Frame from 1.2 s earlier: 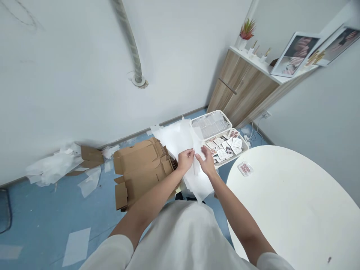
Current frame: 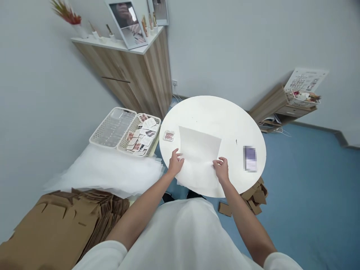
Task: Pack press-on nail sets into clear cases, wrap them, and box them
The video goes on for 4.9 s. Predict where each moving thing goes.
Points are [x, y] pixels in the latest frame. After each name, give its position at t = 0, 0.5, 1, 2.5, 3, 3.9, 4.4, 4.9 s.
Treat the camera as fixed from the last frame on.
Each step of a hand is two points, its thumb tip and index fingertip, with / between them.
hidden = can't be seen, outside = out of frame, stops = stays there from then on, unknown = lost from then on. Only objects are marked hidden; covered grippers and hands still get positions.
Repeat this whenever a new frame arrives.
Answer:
white foam wrapping sheet: [198, 157] [207, 157] [207, 160] [209, 158] stops
clear case of press-on nails: [169, 136] [169, 136] [169, 136] [169, 135] [183, 140] [209, 165] stops
left hand: [182, 159]/[178, 150] [196, 156]/[198, 153] [197, 159]/[198, 153] [167, 141]/[164, 135] [178, 145]/[178, 139] [203, 170]/[206, 165] [201, 180]/[202, 171] [199, 171]/[200, 173]
right hand: [214, 160]/[218, 158] [225, 164]/[224, 165] [218, 166]/[219, 158] [172, 144]/[174, 137] [186, 151]/[186, 143] [216, 177]/[212, 168] [209, 179]/[208, 179] [210, 180]/[211, 177]

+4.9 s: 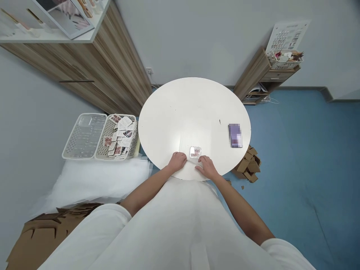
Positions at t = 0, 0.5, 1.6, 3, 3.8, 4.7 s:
left hand: [186, 161]/[187, 162] [185, 153]/[184, 155] [191, 164]/[193, 158] [182, 150]/[180, 150] [192, 160]/[196, 154] [195, 160]/[197, 148]
right hand: [198, 167]/[198, 163] [205, 155]/[205, 158] [197, 164]/[197, 161] [201, 150]/[198, 150] [206, 155]/[211, 150] [198, 155]/[196, 153]

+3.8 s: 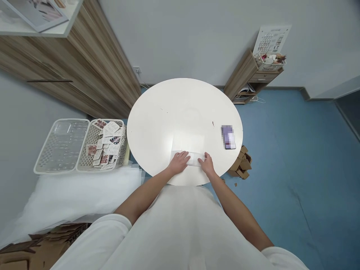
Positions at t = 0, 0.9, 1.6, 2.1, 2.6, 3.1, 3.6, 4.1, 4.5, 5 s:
white foam wrapping sheet: [190, 153] [186, 150] [183, 150] [180, 151] [182, 150] [181, 149] [183, 152] [183, 152] [183, 151] [180, 150]
left hand: [186, 165]/[191, 159] [190, 164]/[191, 152] [178, 165]/[169, 155] [176, 162]/[174, 162] [183, 162]/[184, 160] [182, 163]/[183, 156] [183, 164]/[184, 155] [179, 159]/[179, 155] [177, 156]/[175, 154] [177, 159]/[175, 152]
right hand: [200, 159]/[205, 153] [192, 159]/[191, 157] [191, 160]/[189, 154] [189, 160]/[186, 155] [188, 161]/[185, 155] [187, 157]/[185, 155] [189, 168]/[183, 158] [189, 151]/[186, 154] [187, 148]/[190, 147] [186, 155]/[186, 150]

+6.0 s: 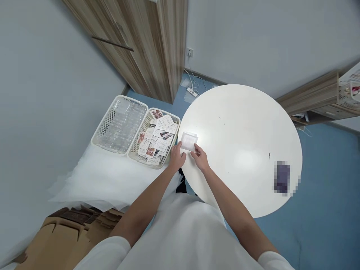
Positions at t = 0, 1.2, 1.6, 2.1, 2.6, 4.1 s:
brown cardboard mailer box: [59, 246] [59, 246] [59, 246] [59, 246] [74, 259] [105, 238]
left hand: [183, 153]/[182, 142] [187, 212]/[180, 195] outside/[116, 259] outside outside outside
right hand: [192, 152]/[194, 144] [192, 189]/[189, 183] [150, 230]/[147, 223] [109, 260]/[107, 247] unknown

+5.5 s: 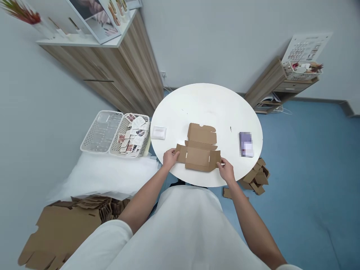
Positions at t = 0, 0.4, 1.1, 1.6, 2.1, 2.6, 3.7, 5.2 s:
left hand: [179, 152]/[179, 151] [183, 158]/[180, 146] [188, 161]/[194, 158] [192, 158]/[196, 143] [191, 163]/[190, 145] [183, 156]/[182, 151] [185, 157]/[183, 153] [192, 167]/[190, 145]
right hand: [219, 163]/[218, 158] [216, 161]/[222, 155] [214, 136]/[215, 135] [214, 142]/[213, 139] [206, 166]/[205, 146] [205, 165]/[203, 146] [201, 168]/[199, 147] [217, 162]/[218, 150]

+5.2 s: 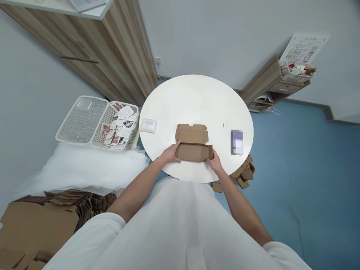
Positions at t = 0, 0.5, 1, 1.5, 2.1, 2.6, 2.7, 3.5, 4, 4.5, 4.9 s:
white foam wrapping sheet: [148, 125] [148, 125] [148, 125] [148, 125] [148, 125] [148, 125] [148, 125] [148, 125] [148, 125] [154, 130] [158, 135]
brown cardboard mailer box: [192, 143] [192, 142] [193, 143] [196, 142] [195, 143] [200, 136] stops
left hand: [181, 163]/[181, 141] [181, 163]/[181, 140] [183, 164]/[183, 142] [185, 162]/[183, 143] [186, 160]/[180, 150] [193, 158]/[184, 145] [193, 158]/[183, 145] [186, 156]/[178, 143] [147, 132]/[140, 125] [150, 133]/[149, 131] [154, 137]/[152, 135]
right hand: [206, 159]/[209, 147] [208, 156]/[210, 144] [200, 156]/[204, 144] [203, 155]/[205, 154] [203, 157]/[207, 153] [203, 159]/[210, 148] [203, 160]/[211, 148] [205, 159]/[215, 150] [158, 138]/[162, 133] [157, 133]/[160, 131] [161, 136]/[166, 135]

